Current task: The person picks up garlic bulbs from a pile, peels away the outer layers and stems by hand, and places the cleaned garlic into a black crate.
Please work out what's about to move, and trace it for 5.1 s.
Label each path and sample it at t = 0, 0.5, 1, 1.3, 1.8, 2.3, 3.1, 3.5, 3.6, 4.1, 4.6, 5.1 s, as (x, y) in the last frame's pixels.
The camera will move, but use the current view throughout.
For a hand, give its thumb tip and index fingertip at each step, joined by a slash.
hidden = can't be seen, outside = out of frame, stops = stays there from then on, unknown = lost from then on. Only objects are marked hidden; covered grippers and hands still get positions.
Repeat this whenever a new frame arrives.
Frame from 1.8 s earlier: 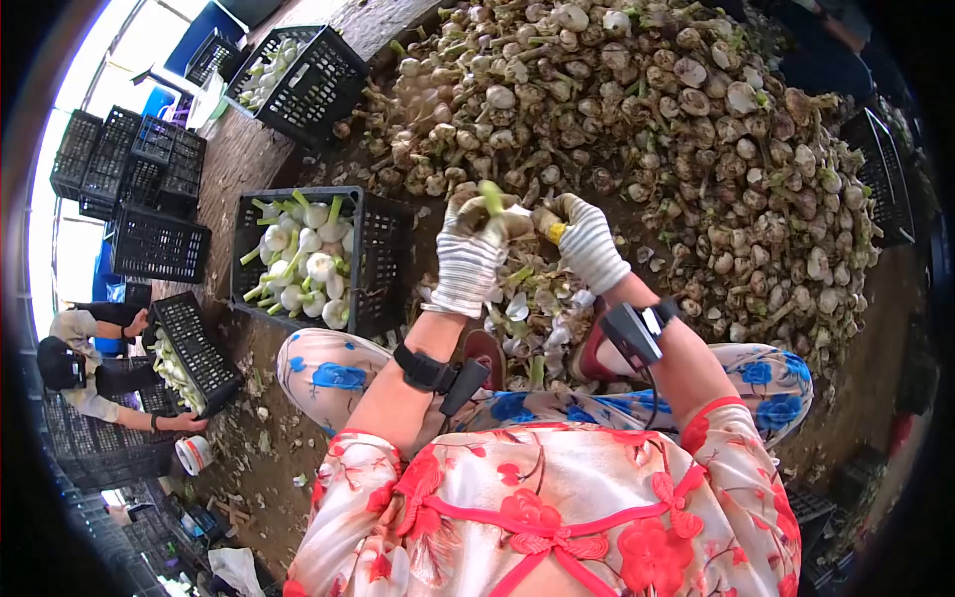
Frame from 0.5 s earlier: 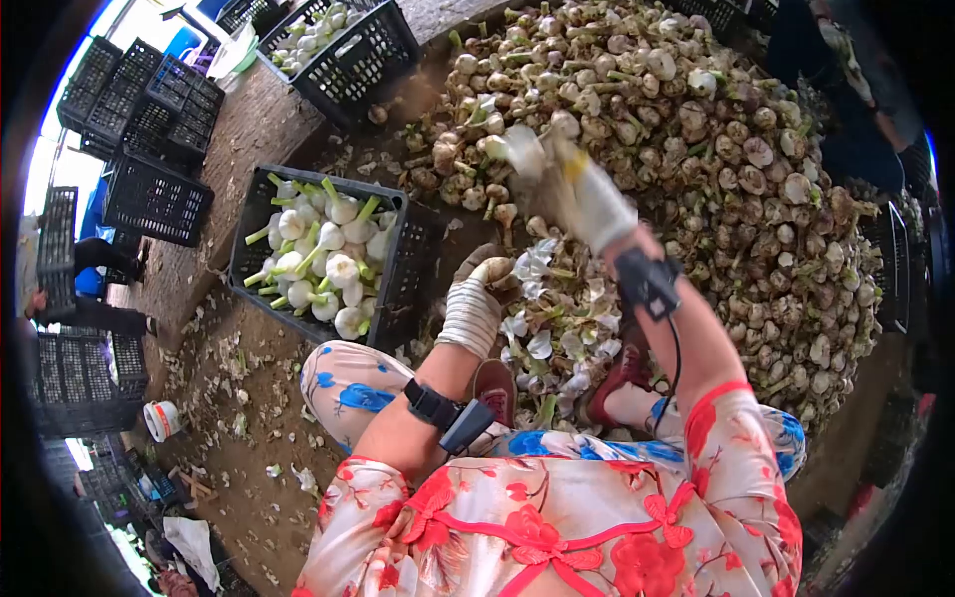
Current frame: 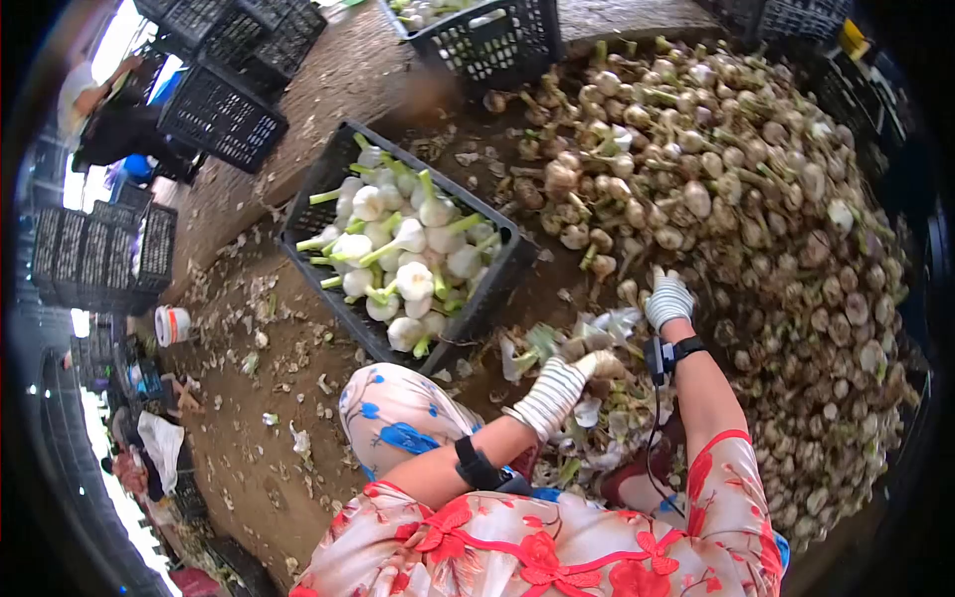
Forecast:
garlic bulb with thin stem: hidden (584, 329) (637, 408) (654, 407) (603, 365) (446, 468) (482, 558) (542, 543) (549, 533) (603, 454) (648, 513) (650, 544)
left hand: (605, 357)/(612, 344) (592, 320)/(580, 297) (636, 370)/(662, 391) (666, 423)/(665, 374) (604, 393)/(604, 375) (412, 498)/(431, 476) (482, 571)/(477, 536) (542, 561)/(533, 513) (541, 544)/(541, 496) (597, 468)/(606, 423) (643, 520)/(661, 483) (656, 559)/(673, 523)
right hand: (648, 296)/(660, 270) (588, 369)/(602, 317) (667, 401)/(660, 384) (681, 406)/(670, 394) (626, 347)/(603, 338) (462, 447)/(454, 419) (527, 432)/(527, 409) (559, 550)/(557, 521) (576, 538)/(571, 515) (630, 468)/(629, 458) (689, 512)/(679, 494) (676, 533)/(673, 516)

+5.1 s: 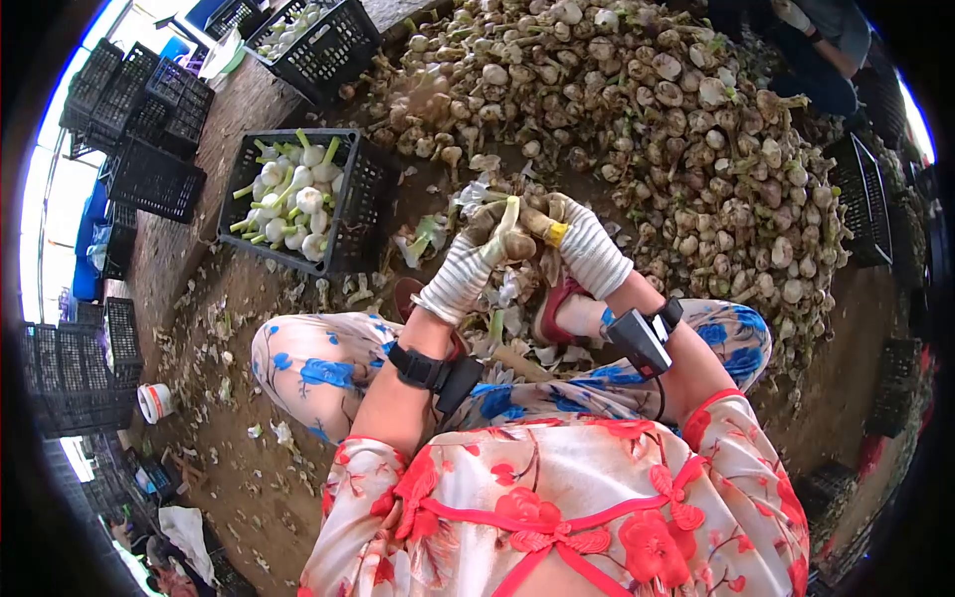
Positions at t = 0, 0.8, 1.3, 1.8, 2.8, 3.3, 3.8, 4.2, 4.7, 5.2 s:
garlic bulb with thin stem: (515, 239) (490, 234) (453, 228) (430, 226) hidden hidden hidden hidden hidden hidden
garlic bulb with thick green stem: (451, 155) (451, 155) (451, 155) (451, 155) (449, 152) (412, 203) (432, 225) (439, 220) (438, 211) (451, 229)
left hand: (517, 234)/(518, 207) (473, 220)/(487, 215) (419, 203)/(448, 209) (407, 215)/(421, 212) (405, 223)/(407, 220) (415, 218)/(389, 208) (395, 216)/(418, 207) (432, 216)/(417, 200) (440, 224)/(410, 205) (424, 243)/(435, 222)
right hand: (529, 214)/(521, 208) (518, 233)/(531, 223) (480, 273)/(488, 263) (469, 202)/(468, 182) (448, 150)/(451, 139) (412, 177)/(405, 191) (427, 197)/(423, 204) (448, 201)/(442, 198) (456, 199)/(451, 201) (496, 165)/(483, 168)

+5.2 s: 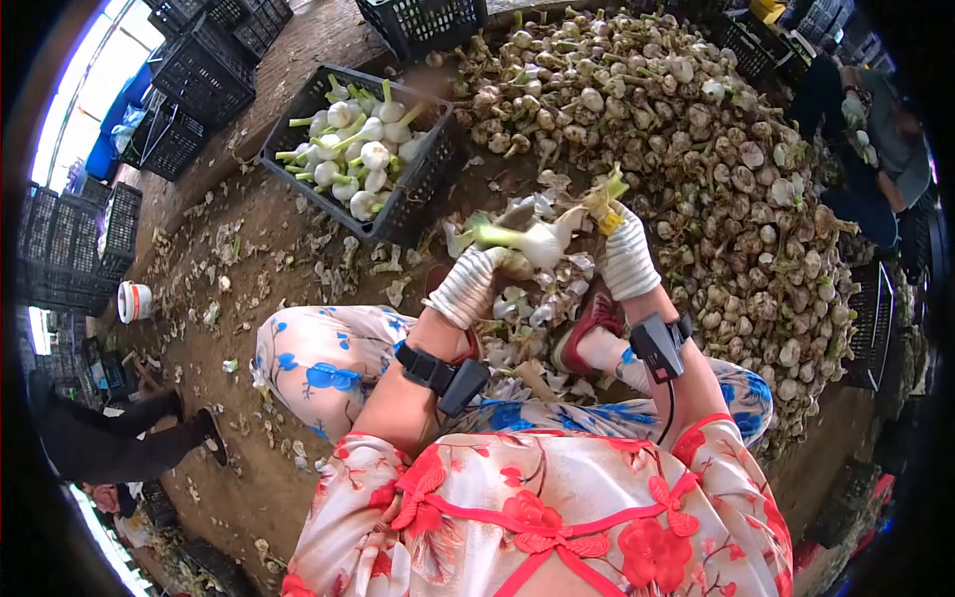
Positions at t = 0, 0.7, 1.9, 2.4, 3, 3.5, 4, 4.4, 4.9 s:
garlic bulb with thick green stem: (537, 245) (478, 224) hidden hidden hidden hidden hidden hidden hidden
garlic bulb with long stem: hidden hidden (529, 193) (464, 202) (519, 225) (514, 234) stops
left hand: (515, 252)/(529, 233) (453, 210)/(471, 200) (452, 212)/(448, 208) (459, 200)/(455, 185) (505, 218)/(526, 228) (530, 243)/(515, 211) (495, 211)/(524, 225) (513, 236)/(513, 216) (508, 231)/(510, 212)
right hand: (599, 199)/(585, 197) (530, 253)/(533, 241) (527, 192)/(526, 177) (536, 180)/(532, 185) (543, 207)/(533, 211) (538, 220)/(529, 221) (541, 219)/(531, 218) (563, 189)/(567, 188) (537, 219)/(533, 213)

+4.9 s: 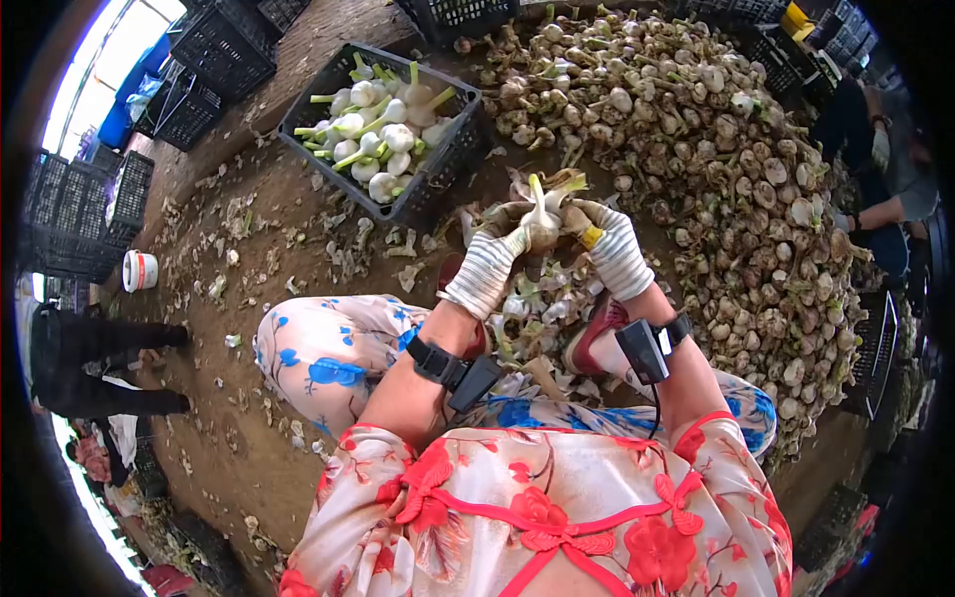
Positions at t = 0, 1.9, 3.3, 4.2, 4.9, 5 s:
garlic bulb with long stem: (539, 225) (510, 218) hidden hidden hidden hidden
brown garlic bulb: hidden hidden hidden (526, 198) (445, 199) (429, 209)
left hand: (536, 227)/(538, 207) (485, 204)/(496, 201) (461, 203)/(472, 207) (517, 210)/(506, 191) (419, 210)/(438, 213) (408, 217)/(431, 219)
right hand: (566, 217)/(560, 210) (573, 252)/(582, 225) (584, 37)/(575, 27) (549, 197)/(528, 187) (461, 197)/(461, 189) (435, 216)/(437, 207)

